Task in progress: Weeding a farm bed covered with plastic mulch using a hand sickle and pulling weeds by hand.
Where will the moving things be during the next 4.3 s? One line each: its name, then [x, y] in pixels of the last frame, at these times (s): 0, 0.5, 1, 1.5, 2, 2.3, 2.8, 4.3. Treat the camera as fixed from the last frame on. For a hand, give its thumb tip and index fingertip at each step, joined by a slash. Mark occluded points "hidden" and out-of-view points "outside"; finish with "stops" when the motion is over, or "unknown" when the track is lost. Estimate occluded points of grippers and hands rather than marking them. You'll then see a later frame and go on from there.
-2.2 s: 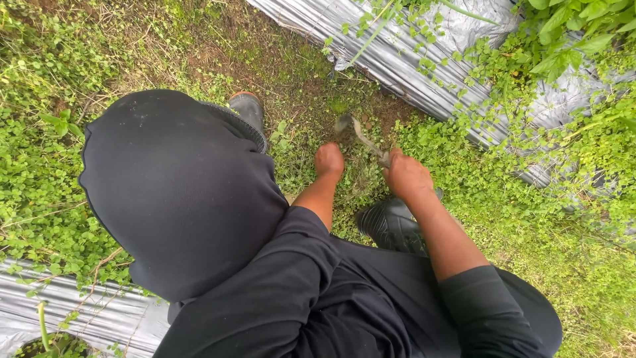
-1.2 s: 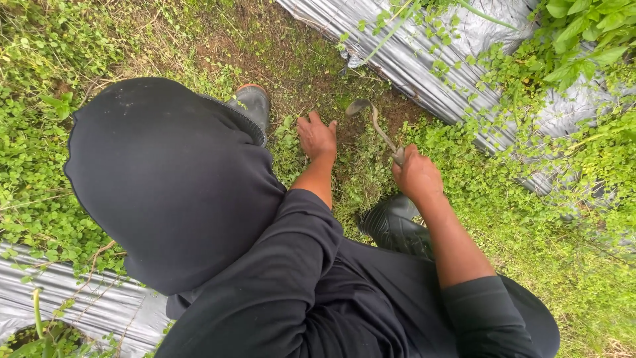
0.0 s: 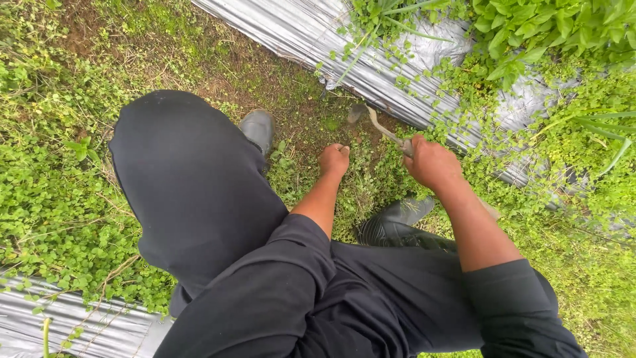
hand sickle with wooden handle: [400, 143] [401, 139] [390, 139] [387, 143] [387, 141] [383, 143] [391, 140] [402, 146]
left hand: [345, 147]/[342, 149] [352, 134]/[347, 139] [355, 137]/[353, 139] [353, 141]/[351, 142] [354, 144]/[351, 143] [352, 149]/[352, 149] [361, 134]/[351, 137] [366, 142]/[355, 145]
right hand: [405, 161]/[416, 156] [401, 153]/[414, 153] [389, 151]/[401, 150] [388, 157]/[401, 150] [384, 153]/[398, 152] [383, 156]/[397, 153] [388, 151]/[402, 150] [404, 162]/[415, 160]

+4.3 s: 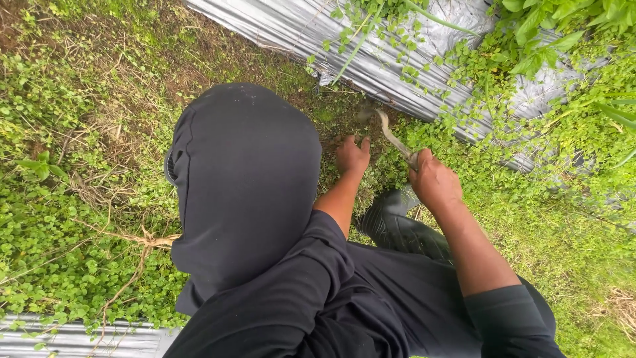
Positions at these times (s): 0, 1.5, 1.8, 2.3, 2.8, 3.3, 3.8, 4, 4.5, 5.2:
hand sickle with wooden handle: [407, 153] [451, 192] [451, 186] [456, 184] [450, 175] [439, 175] stops
left hand: [366, 140]/[353, 140] [356, 154]/[348, 163] [362, 156]/[344, 150] [357, 155]/[350, 147] [352, 166]/[347, 173] [342, 162]/[340, 151] [340, 163]/[341, 151] [340, 165]/[341, 152] [339, 166]/[340, 154] [314, 173]/[318, 167]
right hand: [410, 173]/[421, 169] [456, 214]/[464, 200] [457, 210]/[465, 195] [462, 206]/[470, 193] [457, 195]/[464, 182] [447, 197]/[453, 179] [445, 197]/[450, 178] [445, 196]/[449, 177] [449, 204]/[453, 183] [448, 201]/[454, 179]

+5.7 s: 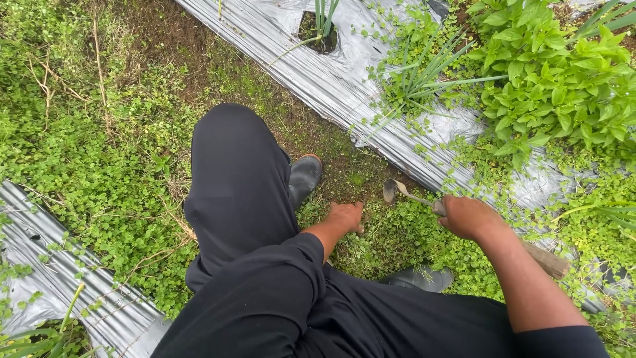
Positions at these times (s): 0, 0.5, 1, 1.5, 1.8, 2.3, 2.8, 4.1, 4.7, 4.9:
hand sickle with wooden handle: [434, 205] [436, 204] [439, 209] [448, 205] [457, 196] [463, 209] [458, 201] [493, 169] [507, 134] [502, 121]
left hand: [364, 226]/[358, 203] [326, 225]/[328, 221] [339, 242]/[352, 230] [325, 242]/[330, 233] [389, 219]/[372, 195] [371, 237]/[361, 211] [342, 254]/[335, 257] [406, 134]/[409, 133] outside [420, 7]/[423, 7]
right hand: [440, 222]/[446, 213] [441, 221]/[450, 210] [444, 225]/[453, 217] [452, 220]/[460, 213] [459, 213]/[472, 207] [464, 223]/[476, 221] [458, 213]/[470, 213] [474, 170]/[478, 177] [490, 134]/[493, 140] [485, 122]/[489, 127]

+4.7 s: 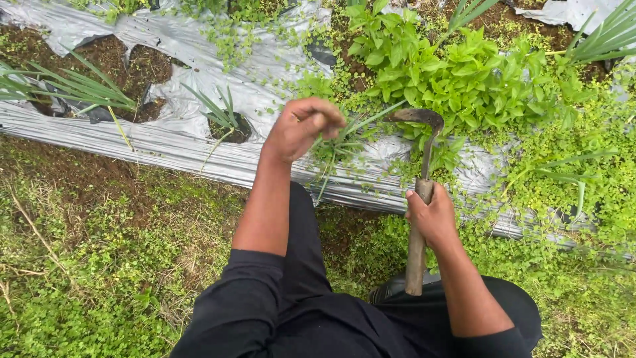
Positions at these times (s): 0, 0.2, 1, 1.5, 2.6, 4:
hand sickle with wooden handle: [424, 185] [416, 174] [407, 163] [397, 149] [392, 147] [386, 147]
left hand: [325, 116]/[338, 116] [304, 93]/[306, 90] [357, 116]/[355, 92] [348, 107]/[349, 104] [314, 83]/[327, 81] [331, 96]/[330, 90]
right hand: [410, 192]/[416, 191] [402, 183]/[409, 179] [395, 172]/[401, 170] [384, 158]/[391, 157] [378, 156]/[385, 157] [373, 156]/[380, 157]

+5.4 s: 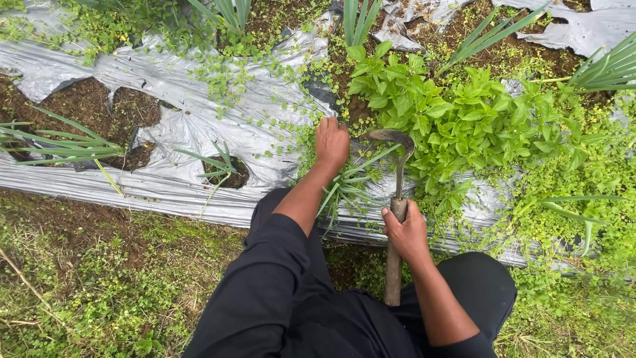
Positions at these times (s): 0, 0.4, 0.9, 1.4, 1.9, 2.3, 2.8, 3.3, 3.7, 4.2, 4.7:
left hand: [342, 139]/[341, 139] [344, 136]/[340, 129] [344, 135]/[345, 130] [344, 136]/[346, 135] [348, 147]/[347, 140] [337, 161]/[338, 160] [331, 146]/[316, 163] [335, 140]/[330, 121] [325, 159]/[314, 179] [303, 123]/[318, 106] [312, 124]/[315, 125]

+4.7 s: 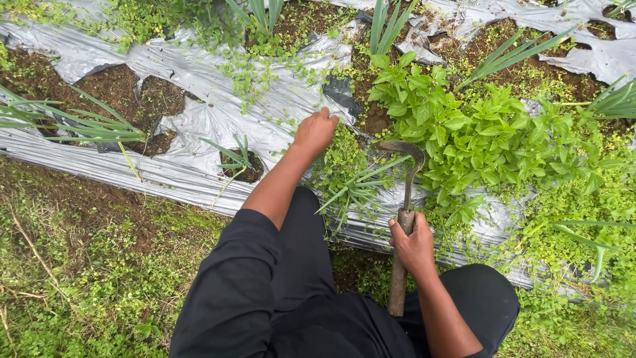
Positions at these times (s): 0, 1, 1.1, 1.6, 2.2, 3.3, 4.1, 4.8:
left hand: [329, 126]/[331, 128] [335, 142]/[325, 136] [332, 143]/[326, 142] [342, 133]/[333, 137] [344, 152]/[348, 148] [361, 159]/[378, 149] [340, 155]/[347, 158] [360, 159]/[346, 145]

